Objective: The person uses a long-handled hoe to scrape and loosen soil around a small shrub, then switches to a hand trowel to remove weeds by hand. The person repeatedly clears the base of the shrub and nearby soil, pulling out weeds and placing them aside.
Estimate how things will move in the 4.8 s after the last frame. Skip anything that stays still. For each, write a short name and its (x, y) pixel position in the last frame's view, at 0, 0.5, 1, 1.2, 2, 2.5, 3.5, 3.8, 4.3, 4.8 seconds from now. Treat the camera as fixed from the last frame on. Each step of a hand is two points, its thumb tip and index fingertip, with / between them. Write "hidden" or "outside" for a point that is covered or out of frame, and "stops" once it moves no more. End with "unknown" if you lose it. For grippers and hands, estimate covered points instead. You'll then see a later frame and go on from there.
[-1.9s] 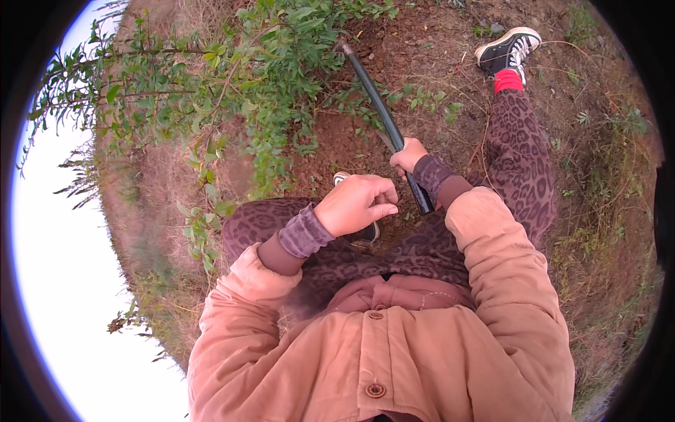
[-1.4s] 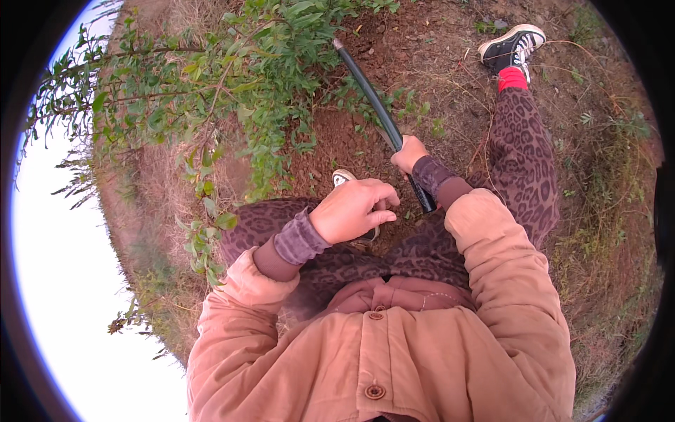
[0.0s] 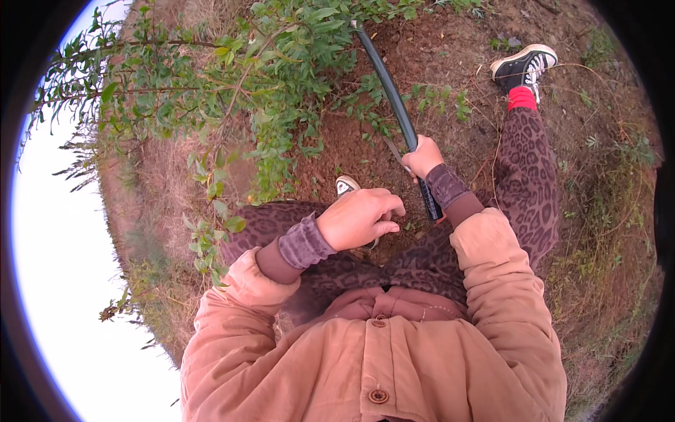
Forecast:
long-handled hoe with dark green handle: (402, 114) (404, 120) (409, 119) (419, 108) (400, 113) (395, 127) (414, 143) (395, 181) (371, 209) (385, 177)
left hand: (395, 228)/(399, 213) (394, 230)/(398, 215) (397, 233)/(400, 217) (394, 232)/(403, 215) (397, 232)/(399, 216) (394, 228)/(397, 214) (407, 259)/(413, 245) (411, 262)/(417, 248) (411, 257)/(416, 244) (412, 256)/(416, 242)
right hand: (404, 161)/(409, 156) (392, 158)/(398, 155) (391, 163)/(397, 158) (397, 153)/(405, 147) (416, 164)/(421, 159) (424, 167)/(428, 161) (420, 165)/(425, 162) (416, 173)/(425, 174) (414, 202)/(420, 197) (422, 187)/(428, 183)

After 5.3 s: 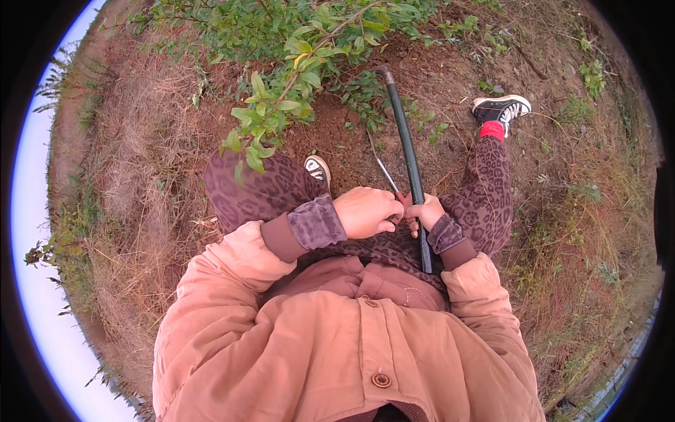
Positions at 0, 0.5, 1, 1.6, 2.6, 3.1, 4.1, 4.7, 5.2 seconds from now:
long-handled hoe with dark green handle: (410, 160) (390, 167) (394, 163) (454, 113) (447, 116) stops
hand trowel with red handle: (388, 177) (388, 177) (388, 177) (388, 177) (391, 170) (392, 167) (378, 135) (352, 100) (355, 99)
long leafy shrub branch: (293, 76) (293, 76) (293, 76) (293, 76) (293, 76) (337, 48) outside stops
left hand: (391, 230)/(397, 217) (390, 231)/(398, 218) (399, 217)/(386, 214) (402, 182)/(408, 183) (383, 140)/(383, 147) (333, 101)/(327, 100) outside outside outside
right hand: (404, 209)/(408, 203) (395, 212)/(399, 207) (384, 193)/(390, 192) (430, 149)/(439, 150) (383, 173)/(381, 176) (395, 174)/(392, 163) (373, 160)/(373, 150) (347, 114)/(352, 104) (349, 108)/(353, 101)

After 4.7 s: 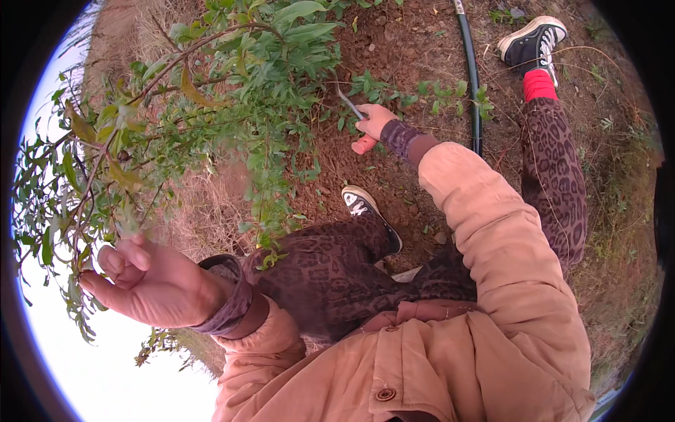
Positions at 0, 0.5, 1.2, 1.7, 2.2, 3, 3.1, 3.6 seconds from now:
hand trowel with red handle: (354, 110) (354, 105) (350, 101) (359, 103) (354, 112) (369, 112) (352, 117) (359, 115)
long leafy shrub branch: (118, 127) (136, 105) (128, 104) (126, 93) (129, 86) (143, 86) (144, 85) (174, 109)
left hand: (88, 290)/(95, 267) (91, 287)/(105, 290) (86, 300)/(98, 304) (88, 312)/(102, 312) (95, 316)/(105, 312) (113, 315)/(139, 316) (117, 316)/(145, 318) (142, 265)/(145, 253)
right hand: (358, 126)/(359, 108) (356, 121)/(357, 107) (355, 114)/(356, 106) (360, 112)/(363, 104) (358, 123)/(362, 115) (362, 118)/(364, 110) (351, 125)/(353, 117) (354, 126)/(355, 118)

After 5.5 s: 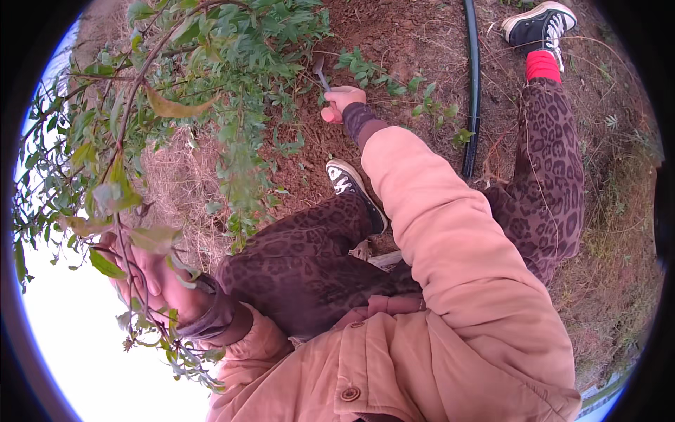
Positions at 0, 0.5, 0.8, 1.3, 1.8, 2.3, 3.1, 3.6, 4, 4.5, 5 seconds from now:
hand trowel with red handle: (326, 87) (325, 143) (364, 136) (418, 156) (425, 155) (404, 155) (308, 124) (333, 158) (341, 178) (335, 132) (343, 135)
long leafy shrub branch: (124, 121) (172, 237) (172, 237) (172, 237) hidden hidden hidden hidden hidden hidden hidden
left hand: (106, 255)/(101, 244) (96, 297)/(97, 301) (95, 284)/(100, 273) (158, 232)/(152, 221) (243, 204)/(237, 180) (243, 204)/(239, 192) (242, 246)/(239, 234) (225, 253)/(231, 239) (243, 171)/(243, 162) (270, 130)/(273, 129) (288, 125)/(293, 127)
right hand: (326, 92)/(329, 90) (325, 151)/(328, 146) (370, 150)/(370, 140) (425, 132)/(412, 151) (405, 153)/(417, 154) (377, 159)/(396, 165) (307, 149)/(333, 140) (339, 160)/(335, 154) (338, 171)/(339, 166) (363, 137)/(351, 132) (372, 146)/(358, 141)

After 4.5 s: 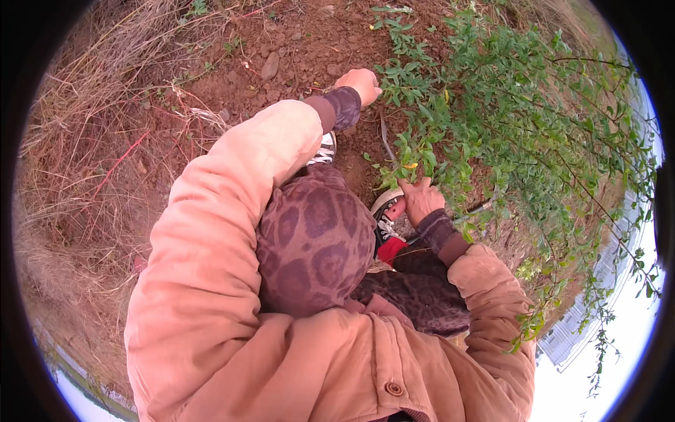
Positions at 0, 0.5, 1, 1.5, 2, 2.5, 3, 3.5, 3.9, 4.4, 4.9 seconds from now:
hand trowel with red handle: (394, 164) (393, 170) (391, 202) (411, 133) (411, 133) (413, 128) (425, 123) (422, 134) (393, 131) (410, 132) (412, 131)
left hand: (380, 92)/(371, 87) (403, 127)/(394, 124) (435, 143)/(427, 138) (452, 147)/(447, 140) (456, 138)/(451, 138) (455, 139)/(450, 143) (452, 138)/(447, 140) (456, 140)/(451, 141) (455, 141)/(450, 141) (455, 144)/(451, 148) (457, 141)/(451, 140)
right hand: (408, 195)/(403, 181) (402, 203)/(400, 190) (400, 191)/(398, 190) (403, 172)/(413, 168) (399, 141)/(407, 143) (401, 128)/(400, 134) (409, 158)/(416, 161) (404, 160)/(412, 163) (401, 164)/(410, 166) (399, 148)/(408, 151) (395, 144)/(405, 146)

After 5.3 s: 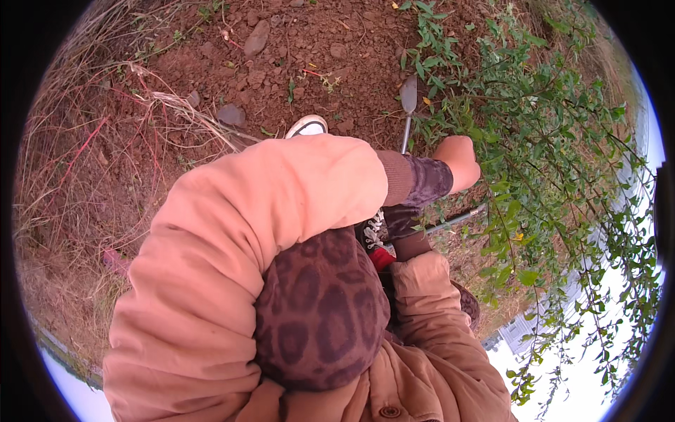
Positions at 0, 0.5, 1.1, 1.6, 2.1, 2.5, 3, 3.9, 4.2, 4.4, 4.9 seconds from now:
hand trowel with red handle: (406, 133) (417, 134) (430, 122) (426, 111) (425, 123) (435, 110) (406, 93) (426, 128) (418, 139) (418, 132) (420, 125)
right hand: (396, 146)/(406, 149) (401, 149)/(411, 150) (409, 140)/(416, 140) (407, 134)/(418, 133) (404, 143)/(415, 141) (411, 127)/(423, 129) (379, 117)/(392, 112) (417, 141)/(413, 143) (409, 153)/(411, 154) (410, 150)/(412, 151) (408, 139)/(411, 142)

